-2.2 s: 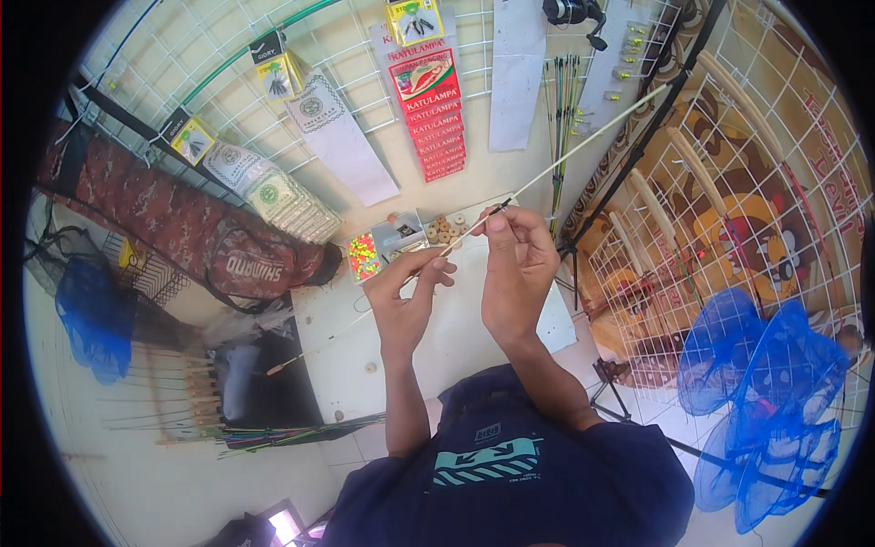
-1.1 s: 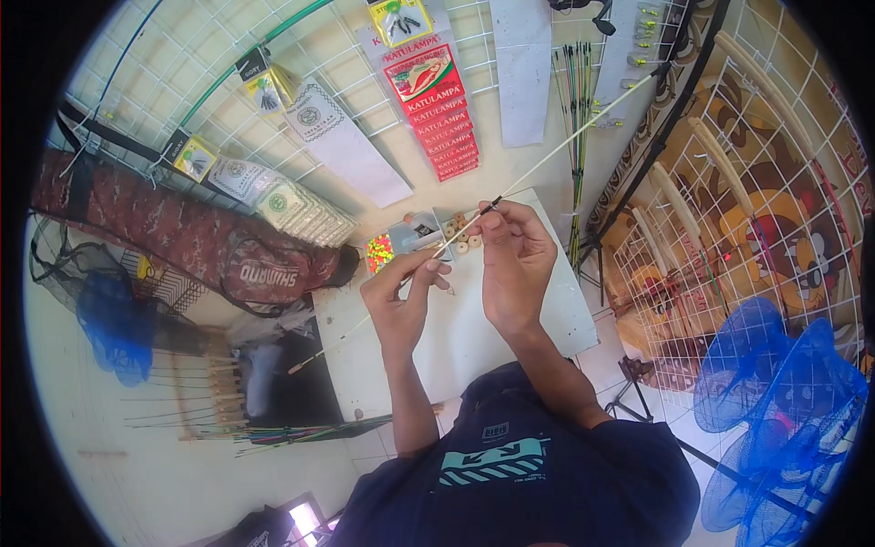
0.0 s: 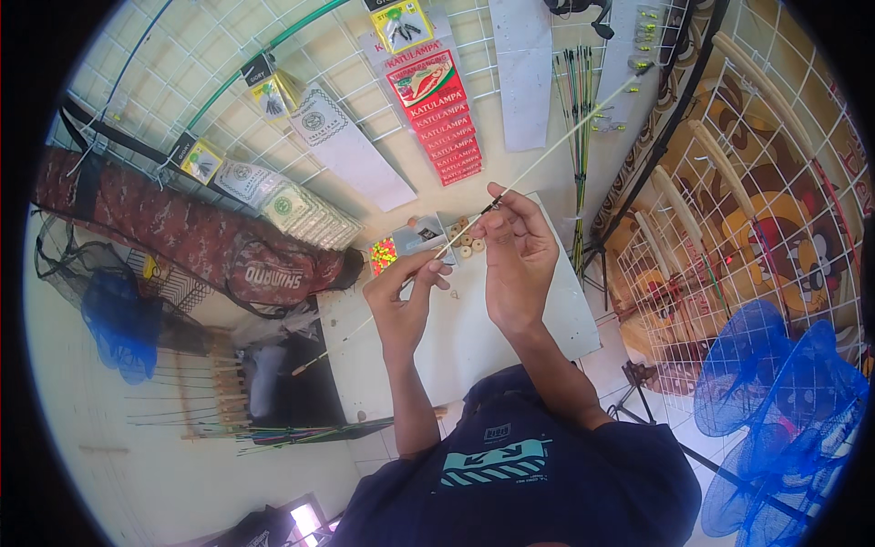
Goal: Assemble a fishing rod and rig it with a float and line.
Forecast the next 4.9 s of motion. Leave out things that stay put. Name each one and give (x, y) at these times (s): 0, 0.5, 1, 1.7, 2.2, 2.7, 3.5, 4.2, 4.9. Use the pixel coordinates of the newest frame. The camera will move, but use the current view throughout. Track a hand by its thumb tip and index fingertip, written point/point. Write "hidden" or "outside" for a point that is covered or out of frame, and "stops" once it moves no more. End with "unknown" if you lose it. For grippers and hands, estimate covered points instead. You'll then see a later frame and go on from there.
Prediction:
thin pale fishing rod with wooden handle: (439, 256) (444, 256) (452, 255) (470, 249) stops
left hand: (434, 262)/(438, 255) (441, 263)/(443, 255) (446, 263)/(448, 254) (457, 261)/(458, 252) (456, 260)/(455, 249) (458, 260)/(459, 250) stops
right hand: (495, 217)/(491, 200) (515, 211)/(509, 201) (571, 170)/(562, 160) (653, 129)/(654, 117) (650, 140)/(648, 125) (644, 134)/(630, 127) (647, 129)/(636, 123) (649, 126)/(643, 114) (650, 135)/(640, 130)

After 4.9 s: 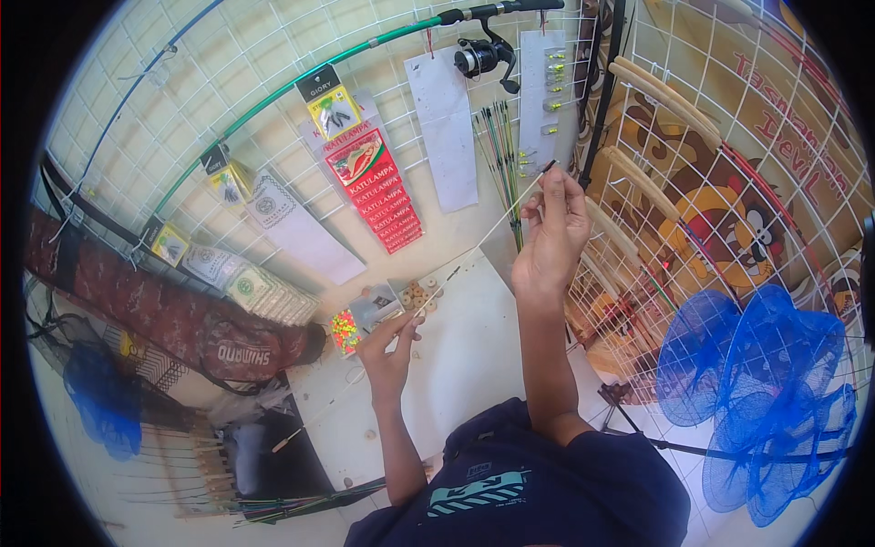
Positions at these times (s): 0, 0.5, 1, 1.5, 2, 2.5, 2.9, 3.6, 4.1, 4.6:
thin pale fishing rod with wooden handle: (416, 313) (419, 316) (419, 320) (424, 318) (431, 318) (434, 324) (419, 362) (398, 377) (412, 373) (411, 392)
small wooden line spool: (369, 432) (369, 432) (369, 432) (369, 432) (369, 432) (369, 432) (369, 432) (347, 437) (366, 406) (410, 406)
left hand: (412, 322)/(412, 315) (414, 325)/(415, 318) (417, 330)/(418, 321) (424, 331)/(423, 321) (428, 332)/(429, 320) (445, 323)/(444, 316) (459, 342)/(459, 333) (351, 423)/(344, 426) (376, 404)/(364, 402) (423, 399)/(424, 388)
right hand: (556, 176)/(549, 173) (559, 174)/(550, 170) (549, 166)/(545, 156) (562, 170)/(564, 167) (611, 171)/(607, 169) (608, 228)/(607, 221) (570, 228)/(579, 227) (570, 225)/(551, 237) (579, 230)/(562, 236) (563, 229)/(538, 237)

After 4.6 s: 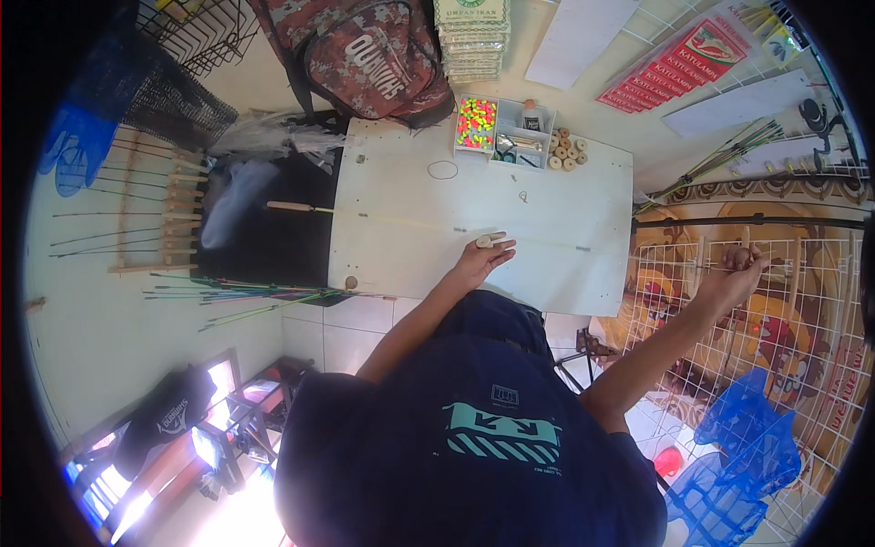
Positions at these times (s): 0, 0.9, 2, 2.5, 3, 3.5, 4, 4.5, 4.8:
thin pale fishing rod with wooden handle: (521, 238) (486, 183) (482, 185) (477, 196) (473, 200) (468, 200) stops
small wooden line spool: (484, 242) hidden (435, 242) (442, 237) (436, 238) (440, 235) (444, 233) stops
left hand: (501, 244)/(503, 232) (568, 221)/(576, 229) (451, 245)/(429, 247) (446, 253)/(423, 242) (439, 243)/(435, 231) (440, 236)/(440, 225) (460, 289)/(465, 286) (444, 230)/(444, 220) (437, 220)/(438, 212)
right hand: (766, 261)/(750, 243) (760, 226)/(745, 209) (747, 229)/(735, 213) (744, 239)/(730, 226) stops

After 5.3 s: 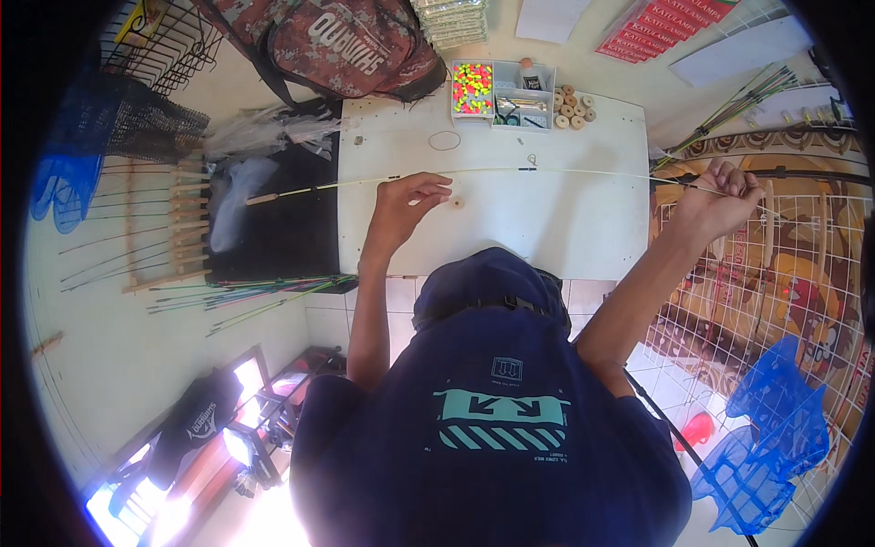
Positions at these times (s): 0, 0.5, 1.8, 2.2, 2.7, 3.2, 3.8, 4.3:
thin pale fishing rod with wooden handle: (462, 170) (465, 169) (533, 178) (517, 194) (525, 193) (515, 197) stops
left hand: (443, 197)/(447, 185) (333, 228)/(318, 211) (543, 185)/(541, 179) (529, 198)/(526, 195) (518, 200)/(517, 199) (482, 130)/(481, 120) (466, 110)/(463, 104) (496, 119)/(495, 116)
right hand: (764, 192)/(747, 182) (761, 196)/(741, 184) (686, 186)/(656, 188) (673, 234)/(666, 222) (682, 223)/(683, 219) (655, 215)/(653, 213) stops

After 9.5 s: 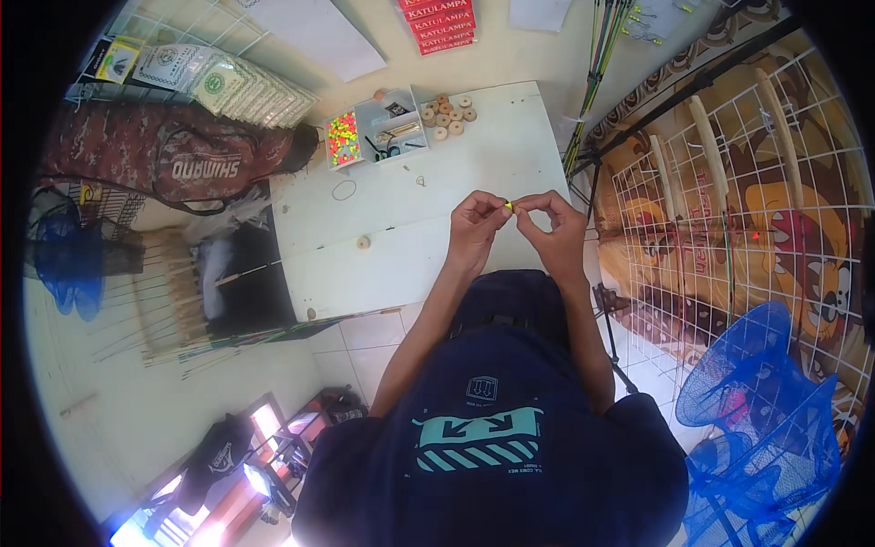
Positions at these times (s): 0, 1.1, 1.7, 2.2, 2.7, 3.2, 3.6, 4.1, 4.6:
left hand: (506, 211)/(499, 206) (512, 217)/(511, 201) (503, 203)/(504, 205) (490, 186)/(494, 190) (473, 174)/(482, 178) (510, 190)/(510, 187) (465, 162)/(471, 163) (456, 158)/(464, 160) (439, 156)/(441, 155)

